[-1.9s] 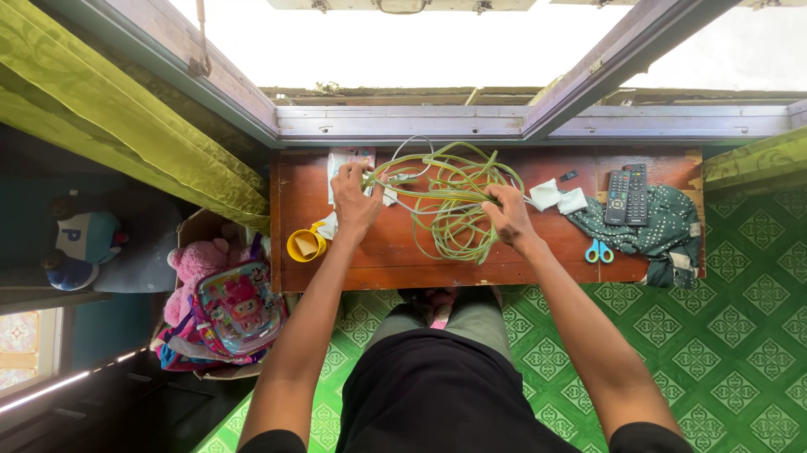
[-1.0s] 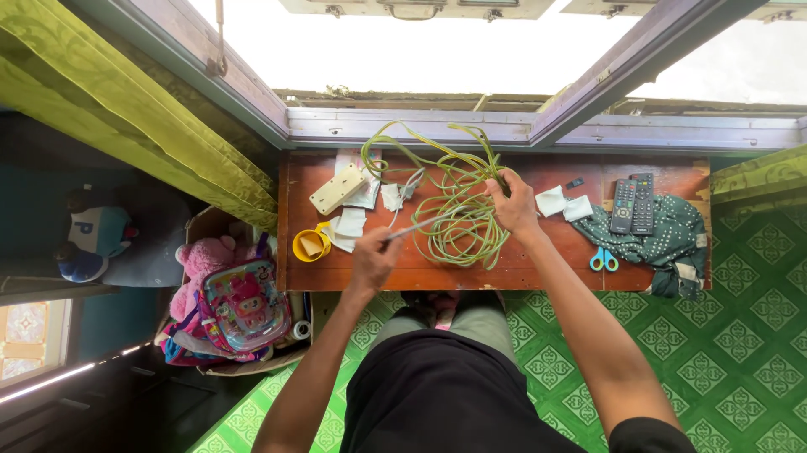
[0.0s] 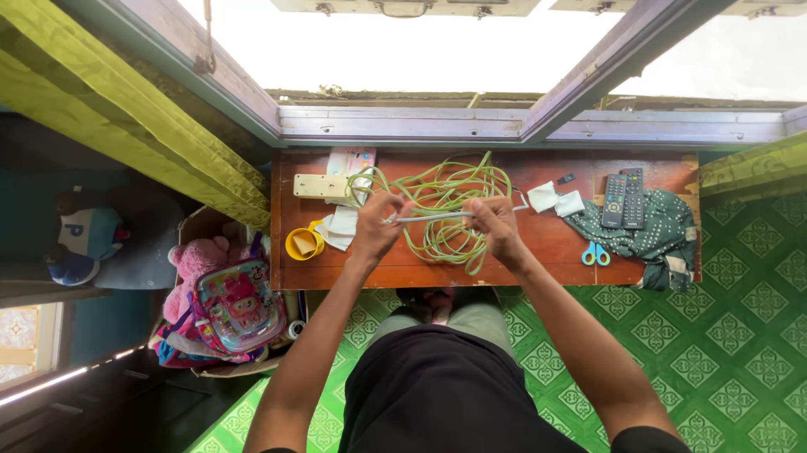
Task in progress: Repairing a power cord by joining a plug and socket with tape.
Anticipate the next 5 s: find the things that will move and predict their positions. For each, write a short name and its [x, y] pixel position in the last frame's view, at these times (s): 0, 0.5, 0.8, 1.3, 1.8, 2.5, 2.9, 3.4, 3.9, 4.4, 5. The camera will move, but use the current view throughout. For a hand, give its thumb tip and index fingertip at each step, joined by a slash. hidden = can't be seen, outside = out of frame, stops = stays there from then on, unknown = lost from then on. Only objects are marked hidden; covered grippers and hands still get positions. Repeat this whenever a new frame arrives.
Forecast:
gray cord with plug: [431, 216] [456, 213] [466, 189] [506, 177] [562, 137] [497, 129] [492, 172] [478, 158] [542, 149] [606, 164] [680, 187]
left hand: [408, 204]/[399, 203] [396, 197]/[399, 197] [408, 193]/[405, 194] [453, 187]/[461, 193] [511, 165]/[520, 163] [451, 163]/[457, 164] [461, 197]/[464, 201] [476, 190]/[482, 191] [529, 184]/[537, 177] [492, 268]/[494, 216] [459, 241]/[472, 224]
right hand: [475, 200]/[468, 227] [542, 189]/[536, 216] [542, 192]/[527, 210] [533, 192]/[524, 193] [536, 217]/[537, 213] [487, 179]/[478, 169] [515, 153]/[506, 145] [512, 205]/[507, 192] [534, 207]/[531, 204] [608, 195]/[598, 192] [709, 209]/[698, 203]

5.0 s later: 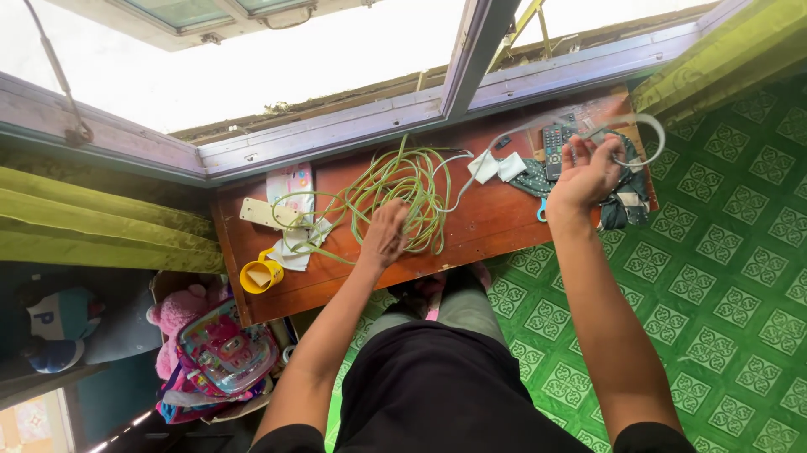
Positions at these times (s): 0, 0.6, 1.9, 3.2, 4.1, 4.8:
coiled green cable: [401, 201] [407, 201] [392, 198] [392, 201] [421, 182] [421, 182]
gray cord with plug: [586, 126] [485, 182] [441, 188] [366, 190] [472, 184] [445, 193]
left hand: [405, 232]/[409, 212] [387, 199]/[389, 187] [421, 189]/[401, 165] [340, 155]/[341, 140] [414, 186]/[413, 183] [402, 171]/[425, 176]
right hand: [616, 141]/[608, 137] [475, 186]/[472, 184] [428, 189]/[417, 183] [410, 204]/[426, 183] [564, 168]/[561, 172] [511, 168]/[527, 154]

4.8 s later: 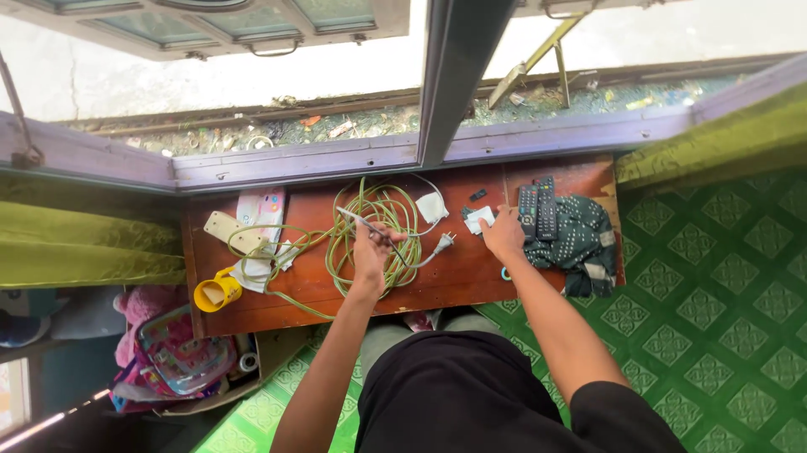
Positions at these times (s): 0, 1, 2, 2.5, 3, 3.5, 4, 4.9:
gray cord with plug: [397, 249] [421, 191] [403, 207] [410, 207] [440, 232] [461, 237] [459, 240] [449, 238]
white tissue: [479, 220] [444, 214] [427, 213] [437, 215] [398, 204] [444, 241] [438, 232] [439, 249]
left hand: [356, 221]/[380, 228] [413, 208]/[431, 196] [420, 216]/[424, 210] [437, 228]/[438, 223] [401, 211]/[405, 201] [427, 248]/[437, 226] [435, 244]/[439, 229] [440, 254]/[435, 238]
right hand: [480, 220]/[499, 208] [447, 223]/[448, 205] [447, 236]/[445, 246] [442, 239]/[435, 238] [455, 240]/[439, 215] [473, 220]/[452, 219] [479, 207]/[460, 221] [457, 235]/[445, 226]

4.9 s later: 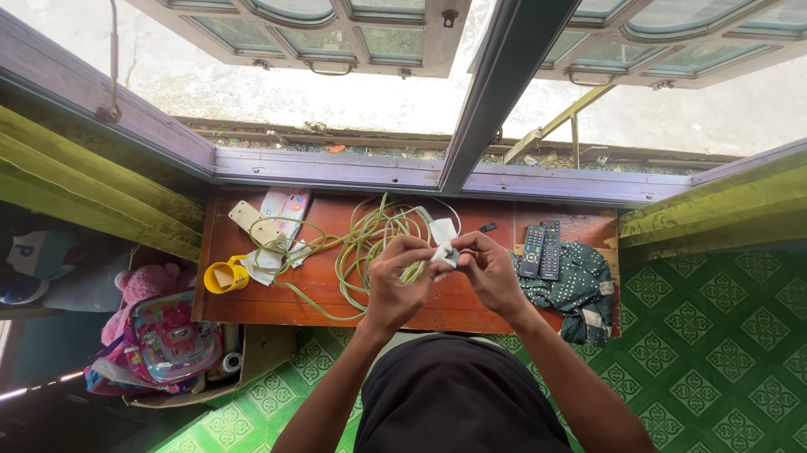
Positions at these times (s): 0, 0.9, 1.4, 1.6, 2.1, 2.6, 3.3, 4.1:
gray cord with plug: [451, 257] [397, 274] [366, 301] [370, 305] [393, 280] [458, 253] [469, 225] [468, 216]
white tissue: [441, 254] [378, 274] [343, 306] [341, 313] [370, 283] [451, 238] [462, 235] [448, 223]
left hand: [441, 265]/[439, 248] [377, 274]/[373, 263] [337, 303]/[344, 287] [336, 306]/[340, 298] [364, 280]/[360, 270] [442, 247]/[438, 238] [454, 236]/[452, 218] [446, 223]/[445, 213]
right hand: [459, 254]/[449, 246] [391, 287]/[397, 261] [363, 311]/[363, 296] [376, 314]/[366, 319] [404, 276]/[384, 279] [465, 260]/[454, 243] [471, 239]/[476, 212] [473, 229]/[473, 208]

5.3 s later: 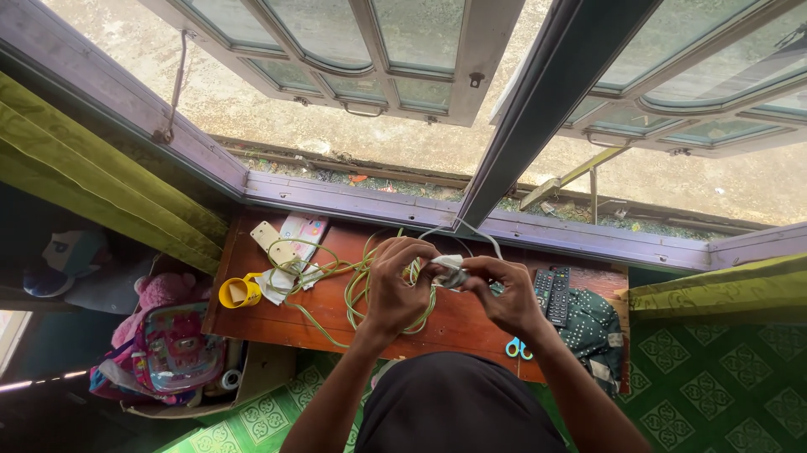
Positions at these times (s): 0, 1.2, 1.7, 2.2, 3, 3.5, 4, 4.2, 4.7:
gray cord with plug: [454, 273] [460, 266] [461, 264] [469, 271] [466, 288] [447, 293] [446, 304] [439, 311] [418, 347]
white tissue: [448, 267] [446, 270] [448, 266] [457, 276] [455, 289] [434, 302] [428, 313] [420, 319] [387, 362]
left hand: [437, 264]/[434, 256] [435, 273]/[440, 260] [432, 272]/[440, 249] [451, 284]/[448, 275] [451, 302]/[453, 277] [436, 307]/[429, 293] [426, 318]/[429, 300] [418, 323]/[418, 308] [389, 366]/[386, 355]
right hand: [462, 279]/[459, 266] [464, 277]/[464, 256] [466, 274]/[466, 255] [470, 282]/[462, 276] [478, 288]/[453, 298] [454, 306]/[445, 297] [439, 319]/[432, 299] [437, 326]/[430, 310] [423, 359]/[406, 351]

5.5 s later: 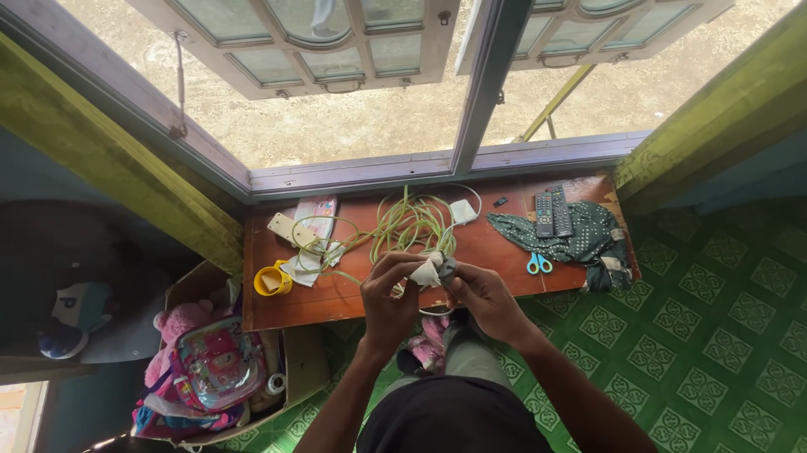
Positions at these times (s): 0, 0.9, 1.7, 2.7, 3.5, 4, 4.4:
gray cord with plug: [446, 268] [439, 257] [426, 276] [454, 232] [469, 160] [479, 132] [481, 132]
white tissue: [427, 271] [420, 272] [404, 285] [441, 237] [453, 158] [472, 134] [475, 136]
left hand: [422, 275]/[427, 260] [422, 293]/[411, 258] [404, 294]/[397, 281] [430, 237]/[432, 224] [448, 165]/[450, 150] [467, 135]/[469, 121] [481, 126]/[476, 124]
right hand: [451, 280]/[434, 278] [432, 281]/[434, 265] [425, 289]/[428, 269] [462, 236]/[446, 225] [470, 168]/[460, 168] [483, 143]/[475, 140] [486, 147]/[486, 139]

